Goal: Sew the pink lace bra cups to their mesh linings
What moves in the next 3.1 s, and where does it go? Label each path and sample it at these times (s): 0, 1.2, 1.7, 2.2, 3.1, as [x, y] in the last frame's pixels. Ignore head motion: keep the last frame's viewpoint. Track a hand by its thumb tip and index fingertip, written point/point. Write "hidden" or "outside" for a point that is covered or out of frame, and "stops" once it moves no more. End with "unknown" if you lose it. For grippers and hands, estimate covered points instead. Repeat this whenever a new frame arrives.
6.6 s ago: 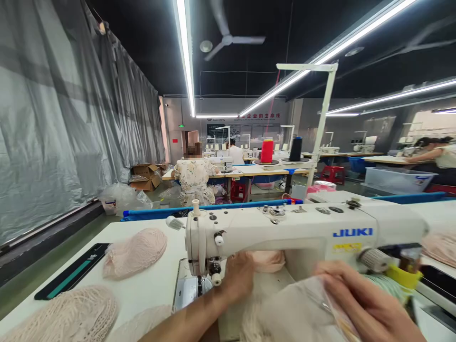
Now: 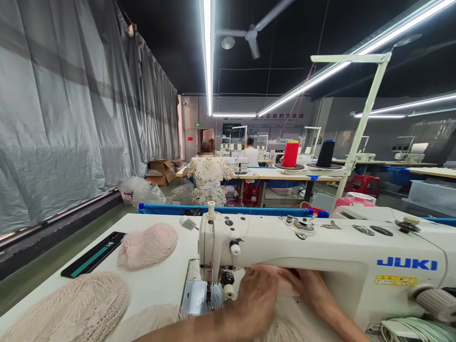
left hand: [265, 308]/[276, 279] [243, 327]/outside unknown
right hand: [277, 263]/[278, 259] [326, 296]/[335, 328] outside outside outside

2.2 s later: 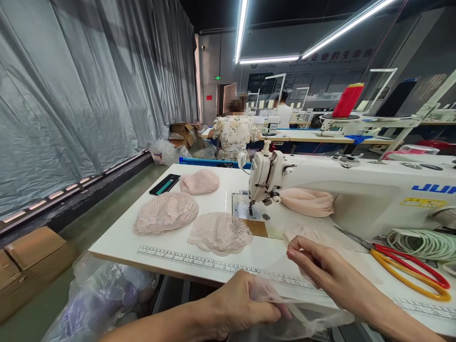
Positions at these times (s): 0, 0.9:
sheer mesh lining: [292, 309] [261, 297]
left hand: [283, 319]/[291, 321] [245, 294]/[268, 306]
right hand: [286, 248]/[300, 267] [266, 238]/[276, 257]

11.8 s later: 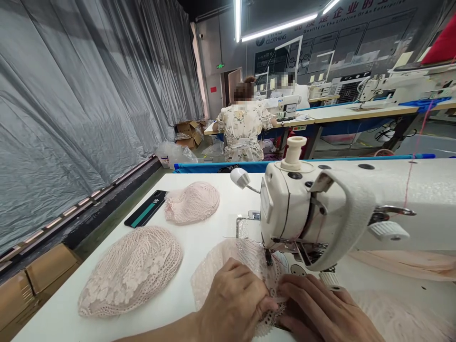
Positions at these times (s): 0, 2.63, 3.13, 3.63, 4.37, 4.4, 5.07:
pink lace bra cup: [239, 271] [233, 255] [232, 243] [272, 339] [273, 328] [273, 328] [259, 308]
sheer mesh lining: [217, 266] [215, 259] [214, 245] [222, 276] outside outside [240, 326]
left hand: [276, 300]/[266, 306] [283, 302]/[264, 299] [270, 293]/[259, 285] outside/[270, 300] [290, 334]/[273, 297] [294, 341]/[275, 295] [249, 273]/[257, 266]

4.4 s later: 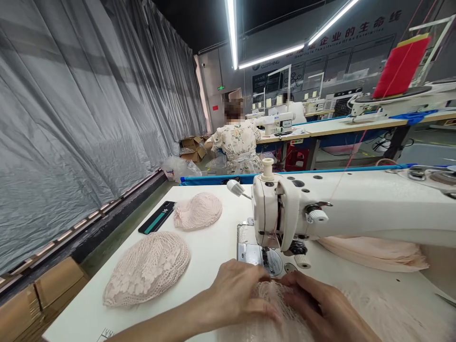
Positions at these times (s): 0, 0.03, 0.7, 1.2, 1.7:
pink lace bra cup: [267, 312] [267, 312] [258, 300] [262, 285] [264, 273]
sheer mesh lining: [242, 331] [243, 331] [241, 315] [241, 301] [236, 264]
left hand: [281, 315]/[268, 288] [284, 322]/[271, 287] [249, 270]/[256, 264] [242, 267]/[250, 267] [277, 308]/[271, 309]

